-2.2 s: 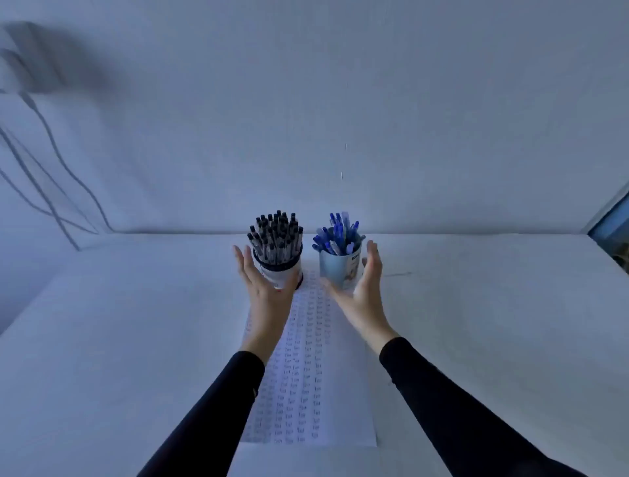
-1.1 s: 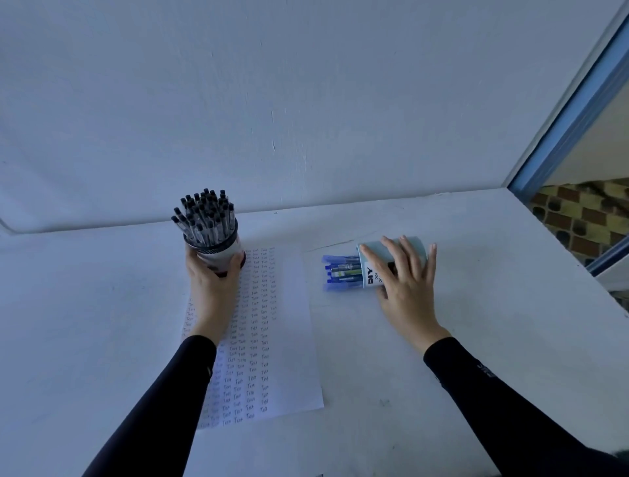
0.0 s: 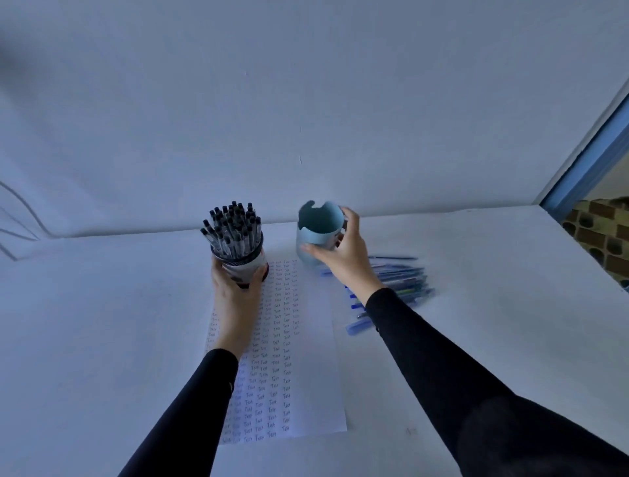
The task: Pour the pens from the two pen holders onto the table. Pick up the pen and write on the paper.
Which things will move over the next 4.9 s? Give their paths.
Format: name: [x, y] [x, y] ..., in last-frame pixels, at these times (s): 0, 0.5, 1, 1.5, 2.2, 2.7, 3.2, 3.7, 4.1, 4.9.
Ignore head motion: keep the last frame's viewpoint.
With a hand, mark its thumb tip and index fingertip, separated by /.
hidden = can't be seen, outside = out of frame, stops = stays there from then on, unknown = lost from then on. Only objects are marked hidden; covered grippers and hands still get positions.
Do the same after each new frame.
black mesh pen holder: [243, 266] [240, 260] [138, 295] [96, 307] [85, 300] [57, 308] [30, 283] [236, 239] [237, 244] [237, 244]
light blue pen holder: [319, 232] [313, 242] stops
bunch of black pens: [233, 232] [236, 231] [189, 291] [162, 312] [174, 308] [159, 325] stops
left hand: [262, 269]/[220, 248] [265, 258]/[226, 240] [158, 316]/[153, 268] [95, 334]/[117, 286] [59, 341]/[108, 282] [24, 337]/[82, 290] [49, 315]/[4, 270] [255, 247]/[219, 225] [214, 245]/[191, 230] [192, 285]/[194, 266]
right hand: [305, 249]/[334, 211] [298, 258]/[323, 224] [297, 258]/[324, 224] [297, 259]/[325, 226] [296, 259]/[324, 226] [296, 259]/[324, 226] [296, 259]/[324, 225] [296, 259]/[322, 225] [331, 245]/[348, 221] [367, 250]/[365, 248]

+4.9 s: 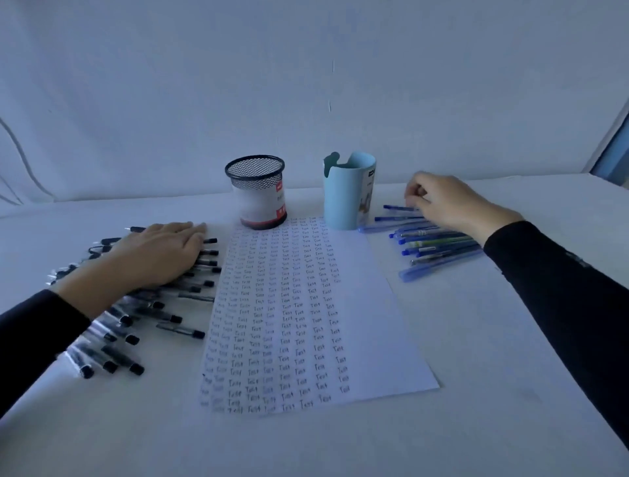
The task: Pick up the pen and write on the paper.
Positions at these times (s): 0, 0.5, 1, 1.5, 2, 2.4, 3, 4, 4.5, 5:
blue retractable pen: [408, 208] [403, 214] [398, 167] [391, 220] [365, 221] [390, 218] [382, 226] stops
left hand: [200, 231]/[203, 220] [206, 229]/[200, 226] [270, 255]/[273, 251] [276, 292]/[289, 248] [284, 295]/[299, 253] [305, 265]/[299, 253] [299, 265]/[307, 241] [302, 270]/[309, 240] stops
right hand: [411, 199]/[408, 199] [406, 210]/[406, 215] [399, 158]/[386, 177] [410, 154]/[388, 198] [347, 211]/[320, 219] [340, 236]/[350, 240] [337, 243]/[353, 262] [337, 253]/[358, 266] [340, 255]/[362, 267] [343, 252]/[366, 265]

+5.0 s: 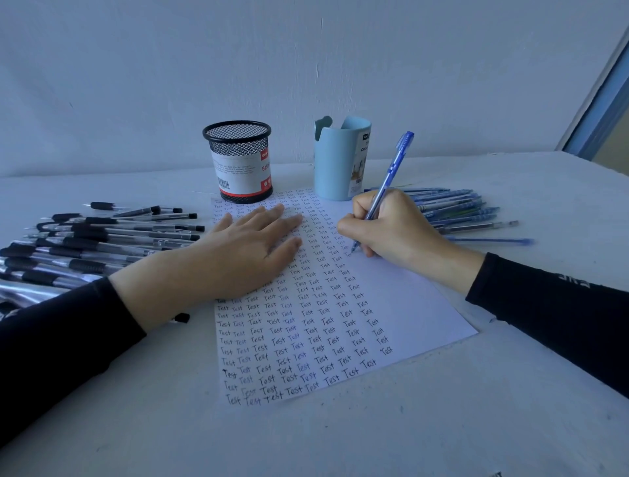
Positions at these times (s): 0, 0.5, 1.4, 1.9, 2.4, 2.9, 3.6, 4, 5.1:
blue retractable pen: [383, 191] [394, 183] [315, 233] [310, 244] [323, 254] [207, 104] [100, 195] [85, 202] [83, 205]
translucent blue stick pen: [479, 240] [479, 240] [479, 240] [479, 240] [479, 240] [402, 239] [336, 235] [343, 224] [401, 199]
translucent blue pen cap: [431, 237] [431, 237] [431, 237] [431, 237] [431, 237] [381, 237] [317, 238] [315, 219] [280, 295]
left hand: [300, 241]/[304, 211] [300, 240]/[304, 211] [159, 208]/[156, 210] [151, 218]/[151, 222] [311, 262]/[308, 255] [188, 133]/[193, 128] [104, 203]/[81, 218] [90, 218]/[72, 229] [289, 258]/[308, 231]
right hand: [344, 220]/[372, 231] [346, 205]/[365, 230] [306, 234]/[281, 225] [305, 245]/[286, 241] [394, 233]/[397, 229] [393, 243]/[391, 236] [333, 237]/[309, 235] [330, 230]/[310, 218] [399, 178]/[368, 160]

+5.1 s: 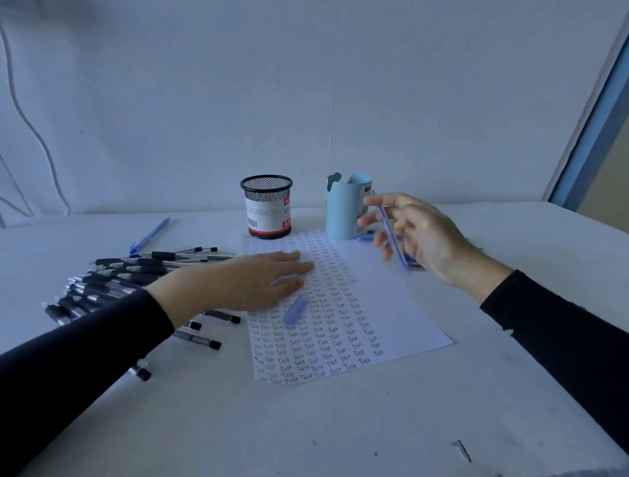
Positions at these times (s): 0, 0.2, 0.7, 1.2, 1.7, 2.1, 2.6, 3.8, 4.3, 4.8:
translucent blue stick pen: [393, 238] [407, 239] [389, 237] [379, 240] [380, 240] [382, 240] [385, 238] [380, 250] [329, 283] [317, 301]
left hand: [304, 282]/[319, 262] [305, 279]/[322, 261] [306, 280]/[322, 264] [305, 279]/[321, 263] [306, 281]/[320, 263] [304, 281]/[320, 264] [305, 280]/[321, 263] [295, 277]/[304, 257] stops
right hand: [391, 222]/[366, 207] [365, 224]/[369, 234] [349, 254]/[369, 266] [344, 260]/[366, 271] [347, 260]/[370, 271] [349, 262]/[370, 271] [352, 261]/[375, 268] [359, 230]/[348, 215] [329, 284]/[314, 285] [330, 293]/[287, 297]

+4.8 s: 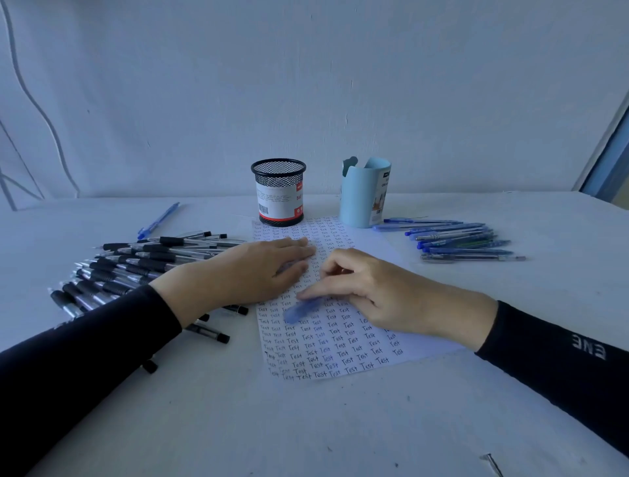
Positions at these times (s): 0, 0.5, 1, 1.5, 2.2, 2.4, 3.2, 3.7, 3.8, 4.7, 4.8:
translucent blue stick pen: [332, 294] [385, 240] [364, 272] [370, 272] [181, 176] [179, 200] [166, 216] [162, 219] [163, 219] stops
translucent blue pen cap: [301, 310] [317, 294] [333, 278] [323, 274] [161, 152] [171, 172] [176, 207] [174, 207] [175, 207] [179, 209] [179, 209]
white and silver pen: hidden hidden hidden hidden [349, 260] [349, 235] [358, 223] [362, 243] [365, 241] [401, 204] [406, 217]
left hand: [306, 265]/[318, 244] [306, 266]/[319, 245] [307, 265]/[320, 243] [349, 281]/[346, 270] [162, 141]/[158, 144] [186, 186]/[168, 170] [169, 216]/[172, 215] [170, 221]/[165, 221] [173, 218]/[165, 219] [320, 288]/[321, 265] [321, 287]/[321, 265]
right hand: [344, 285]/[299, 288] [345, 238]/[384, 254] [354, 266]/[346, 265] [420, 233]/[410, 235] [353, 264]/[336, 263] [355, 277]/[342, 285] [377, 237]/[351, 225] [374, 245]/[353, 235] [375, 242]/[351, 236] [374, 233]/[390, 236] [375, 236]/[380, 241]

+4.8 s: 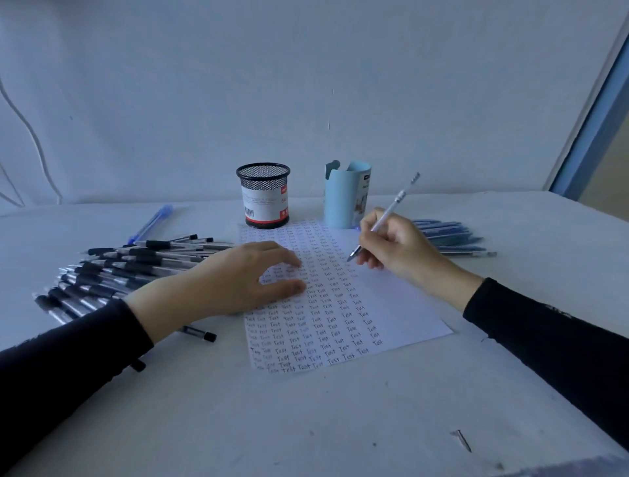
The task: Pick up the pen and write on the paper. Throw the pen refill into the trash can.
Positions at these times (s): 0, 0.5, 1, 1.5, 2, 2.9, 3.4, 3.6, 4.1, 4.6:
white and silver pen: [384, 216] [381, 228] [379, 230] [379, 229] [380, 227] [395, 248] outside outside outside outside
left hand: [305, 285]/[306, 264] [304, 282]/[306, 262] [305, 284]/[307, 262] [305, 284]/[307, 263] [304, 283]/[306, 263] [309, 288]/[312, 272] outside outside outside outside
right hand: [356, 235]/[361, 239] [352, 255]/[360, 267] [349, 255]/[358, 269] [351, 256]/[360, 268] [352, 255]/[363, 268] [364, 243]/[343, 242] outside outside outside outside

